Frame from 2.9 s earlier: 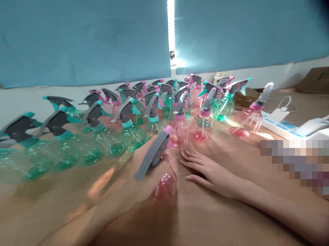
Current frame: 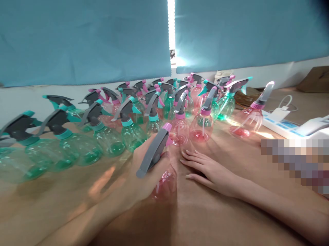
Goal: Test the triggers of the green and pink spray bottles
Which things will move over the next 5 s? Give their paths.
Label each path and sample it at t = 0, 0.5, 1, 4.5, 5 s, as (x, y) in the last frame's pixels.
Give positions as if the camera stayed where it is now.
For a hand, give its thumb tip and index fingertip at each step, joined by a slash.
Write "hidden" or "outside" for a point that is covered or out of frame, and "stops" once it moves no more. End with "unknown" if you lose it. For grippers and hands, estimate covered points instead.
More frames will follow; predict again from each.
left hand: (165, 155)/(160, 158) (164, 152)/(164, 156) (163, 155)/(167, 155) unknown

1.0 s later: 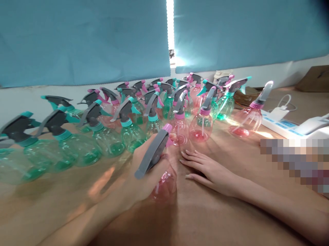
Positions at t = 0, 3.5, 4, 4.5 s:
pink spray bottle with grey trigger head: (162, 170) hidden (160, 174) (183, 169)

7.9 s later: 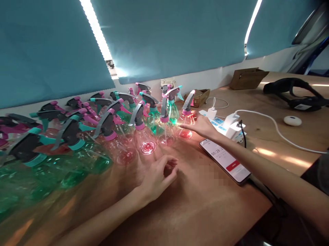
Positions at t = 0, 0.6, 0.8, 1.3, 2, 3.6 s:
pink spray bottle with grey trigger head: (186, 120) (170, 168) (128, 206) (50, 240) outside outside
left hand: (175, 169)/(177, 164) (155, 181)/(151, 162) (136, 203)/(130, 167) (59, 218)/(63, 201) (54, 222)/(60, 212) (48, 228)/(56, 215)
right hand: (179, 125)/(188, 116) (164, 185)/(170, 162) (119, 236)/(133, 198) outside/(64, 229) (127, 205)/(121, 185) (130, 200)/(126, 183)

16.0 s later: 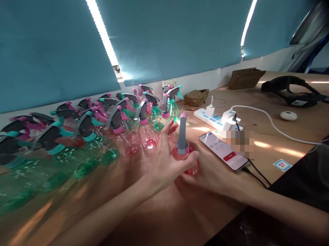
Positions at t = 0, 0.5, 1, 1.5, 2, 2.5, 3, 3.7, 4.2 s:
pink spray bottle with grey trigger head: (184, 153) (186, 116) (185, 116) (187, 121) stops
green spray bottle with grey trigger head: outside outside outside outside outside outside outside outside (66, 220)
left hand: (195, 153)/(175, 121) (173, 169)/(176, 155) (182, 168)/(182, 154) (152, 185)/(155, 167) (67, 245)/(79, 214) outside outside outside (85, 217)/(75, 204)
right hand: (179, 171)/(177, 147) (181, 126)/(185, 113) (185, 128)/(192, 108) (163, 187)/(159, 167) (83, 237)/(80, 210) outside outside outside outside/(82, 196)

